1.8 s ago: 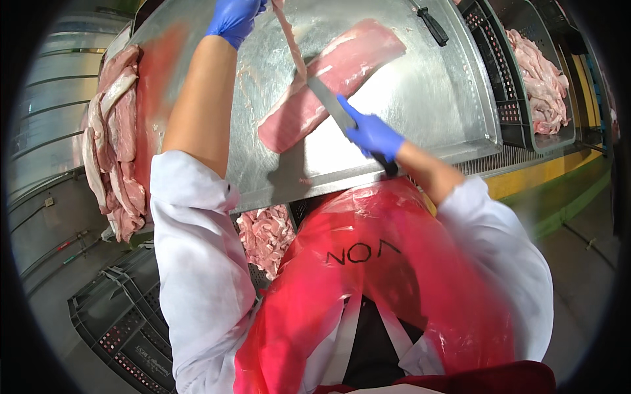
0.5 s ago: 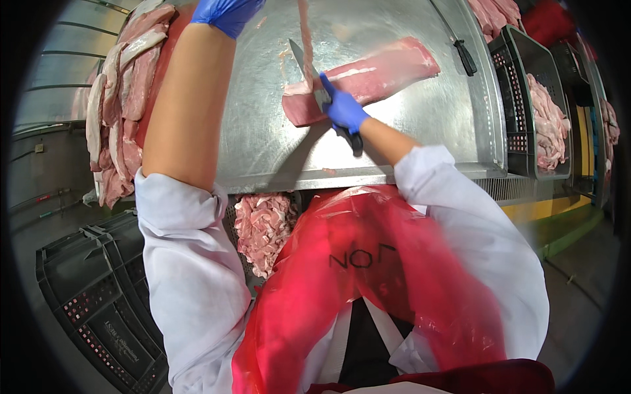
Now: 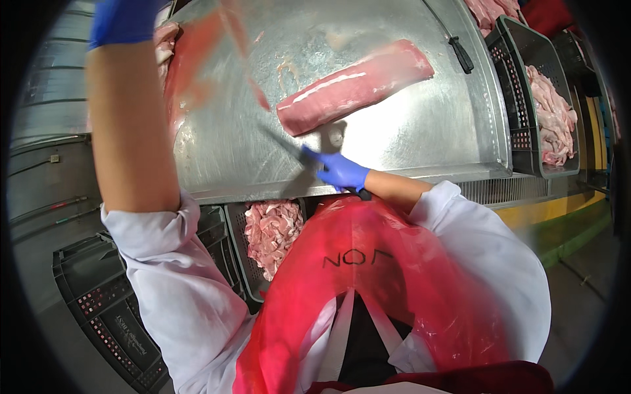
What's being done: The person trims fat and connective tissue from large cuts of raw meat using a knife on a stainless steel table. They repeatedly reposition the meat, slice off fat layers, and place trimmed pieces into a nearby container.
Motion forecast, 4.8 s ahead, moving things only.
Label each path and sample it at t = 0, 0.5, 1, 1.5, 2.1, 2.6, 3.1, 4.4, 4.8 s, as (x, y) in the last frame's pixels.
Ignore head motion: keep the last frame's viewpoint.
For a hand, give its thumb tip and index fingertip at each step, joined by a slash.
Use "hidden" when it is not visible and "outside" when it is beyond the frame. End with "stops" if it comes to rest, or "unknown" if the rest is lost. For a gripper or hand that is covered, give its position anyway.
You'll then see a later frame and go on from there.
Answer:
large black-handled knife: (308, 160) (439, 125) (468, 157) (443, 150) (440, 147) (414, 128) (447, 140) (473, 145) (414, 151)
long fatty meat strip: (352, 28) (434, 5) (389, 136) (386, 140) (390, 142) (393, 140) (390, 133) (366, 123) (370, 125)
right hand: (318, 166)/(301, 138) (441, 124)/(443, 109) (478, 173)/(475, 153) (461, 172)/(454, 153) (459, 167)/(451, 147) (431, 148)/(422, 129) (463, 158)/(454, 140) (488, 150)/(481, 133) (437, 163)/(425, 148)

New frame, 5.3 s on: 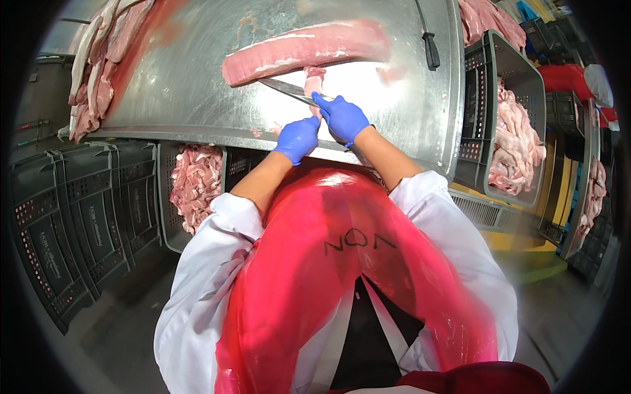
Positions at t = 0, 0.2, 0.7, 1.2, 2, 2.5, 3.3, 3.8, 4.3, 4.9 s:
large black-handled knife: (308, 99) (331, 103) (383, 110) (405, 141) (492, 173) (351, 58) (339, 84) (321, 67) (370, 94) (315, 95)
long trimmed pork loin: (305, 48) (305, 48) (305, 48) (305, 48) (305, 48) (305, 48) (305, 48) (311, 57) (313, 74) (308, 69)
long fatty meat strip: (314, 100) (293, 110) (244, 108) (490, 61) hidden hidden hidden hidden hidden hidden
small pink meat scrap: (391, 74) (391, 74) (391, 74) (391, 74) (409, 94) (187, 117) hidden hidden hidden hidden
small red meat scrap: hidden (330, 90) (369, 117) (369, 117) (422, 113) (203, 119) hidden hidden hidden hidden
left hand: (310, 126)/(309, 125) (274, 120)/(273, 120) (239, 99)/(242, 101) (518, 28)/(517, 32) (412, 117)/(417, 116) (198, 127)/(199, 120) (220, 67)/(217, 62) (244, 55)/(245, 56) (300, 69)/(291, 58) (290, 51)/(288, 53)
right hand: (329, 114)/(320, 97) (357, 119)/(347, 99) (402, 130)/(391, 114) (414, 146)/(402, 144) (473, 204)/(481, 191) (353, 67)/(355, 48) (343, 94)/(346, 67) (320, 80)/(331, 58) (366, 111)/(379, 83) (317, 88)/(315, 76)

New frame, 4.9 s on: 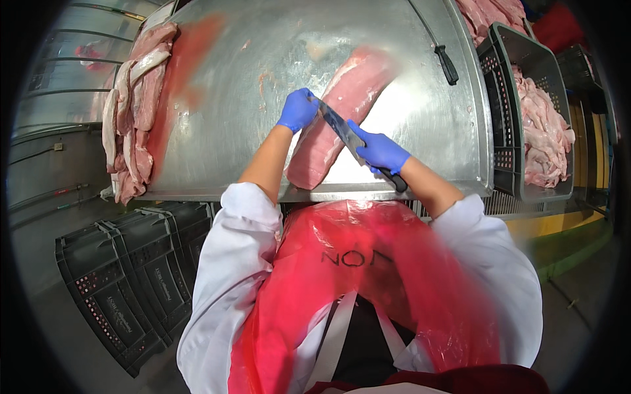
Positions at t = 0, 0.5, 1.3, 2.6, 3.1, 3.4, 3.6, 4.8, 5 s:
large black-handled knife: (351, 141) (340, 141) (311, 171) (434, 123) (392, 100) (384, 86) (376, 80) (363, 115) (360, 119)
long trimmed pork loin: (338, 114) (341, 111) (307, 136) (344, 113) (342, 114) (342, 110) (345, 106) (339, 113) (339, 113)
thin wide meat flap: hidden hidden hidden hidden (378, 65) (379, 58) (379, 53) (350, 48) (336, 48)
left hand: (317, 100)/(315, 101) (313, 97)/(311, 98) (277, 117)/(279, 114) (372, 65)/(375, 61) (373, 62)/(373, 60) (375, 56)/(372, 55) (379, 51)/(376, 51) (359, 30)/(362, 30) (344, 23)/(351, 20)
right hand: (351, 134)/(347, 120) (334, 138)/(332, 115) (314, 172)/(309, 144) (431, 124)/(437, 106) (394, 107)/(400, 81) (383, 98)/(390, 78) (377, 88)/(383, 68) (368, 122)/(360, 97) (365, 124)/(354, 98)

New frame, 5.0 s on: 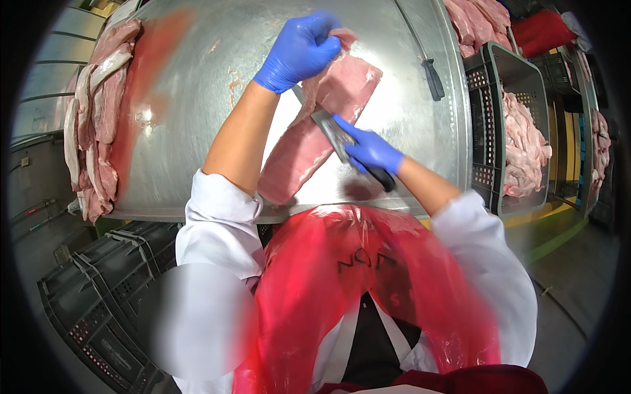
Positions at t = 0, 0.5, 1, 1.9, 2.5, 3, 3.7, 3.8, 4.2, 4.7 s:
large black-handled knife: (339, 138) (285, 171) (366, 114) (325, 86) (330, 145) (399, 188) (432, 172) (422, 153) (337, 84) (383, 138)
long trimmed pork loin: (317, 130) (317, 130) (317, 130) (307, 116) (340, 95) (340, 95) (333, 104) (323, 112) (315, 111) (306, 96)
half piece of pork loin: hidden hidden hidden hidden (267, 143) (323, 21) hidden hidden hidden hidden
thin wide meat flap: (323, 67) (198, 114) (203, 277) hidden hidden hidden hidden hidden hidden hidden
left hand: (335, 38)/(343, 35) (147, 145)/(129, 121) (189, 291)/(177, 288) (292, 141)/(285, 127) (278, 143)/(262, 130) (307, 5)/outside (343, 130)/(352, 112) (337, 129)/(339, 110) (340, 121)/(336, 102) (330, 100)/(322, 83)
right hand: (345, 144)/(333, 115) (301, 181)/(279, 159) (370, 129)/(365, 103) (334, 104)/(334, 95) (343, 156)/(342, 151) (410, 205)/(412, 199) (432, 189)/(431, 184) (424, 170)/(424, 160) (354, 104)/(343, 78) (396, 150)/(383, 122)

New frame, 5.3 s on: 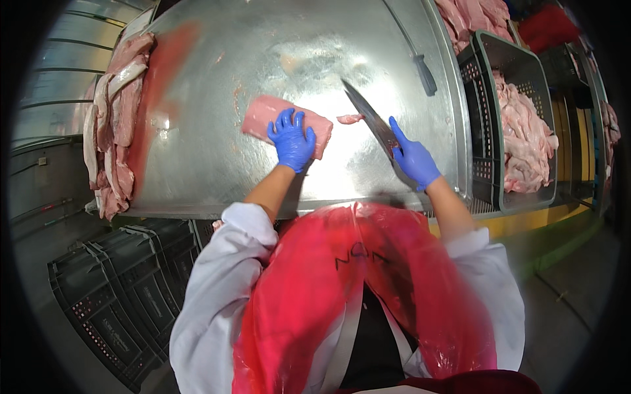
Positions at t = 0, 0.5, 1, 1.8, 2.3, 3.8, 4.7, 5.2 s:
large black-handled knife: (385, 135) (415, 153) (440, 166) (429, 159) (356, 130) (328, 122) (313, 94) (303, 80)
long trimmed pork loin: (287, 125) (291, 122) (461, 5) hidden hidden hidden hidden hidden
large untrimmed pork loin: hidden hidden hidden hidden hidden (144, 106) (223, 103) (283, 102)
left hand: (311, 133)/(301, 115) (286, 136)/(278, 111) outside (291, 152)/(294, 148) (221, 241)/(215, 239) (156, 117)/(140, 116) (250, 130)/(223, 110) (285, 177)/(270, 144)
right hand: (398, 148)/(396, 116) (418, 171)/(427, 144) (439, 190)/(451, 168) (433, 180)/(439, 153) (370, 145)/(361, 120) (329, 143)/(332, 123) (312, 110)/(313, 109) (300, 84)/(304, 84)

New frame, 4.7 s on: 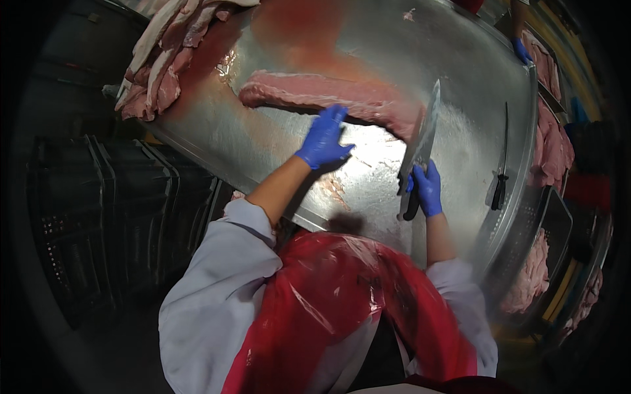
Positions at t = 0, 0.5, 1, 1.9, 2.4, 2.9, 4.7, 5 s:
large black-handled knife: (422, 153) (418, 132) (399, 161) (418, 222) (388, 195) (390, 212) (356, 247) (365, 212)
large untrimmed pork loin: (333, 97) (393, 141) (394, 148) (397, 159) (394, 156) (388, 156) stops
thin membrane strip: hidden hidden hidden hidden hidden (356, 147) (253, 202) hidden
left hand: (347, 143)/(335, 106) (354, 206)/(362, 170) (333, 178)/(338, 167) (380, 144)/(370, 141) (368, 141)/(367, 145) (367, 140)/(366, 141) (216, 205)/(215, 202) (313, 191)/(307, 176)
right hand: (412, 166)/(412, 164) (414, 134)/(415, 135) (395, 166)/(411, 141) (415, 245)/(431, 210) (390, 199)/(390, 170) (392, 218)/(386, 187) (360, 266)/(366, 236) (364, 228)/(376, 199)

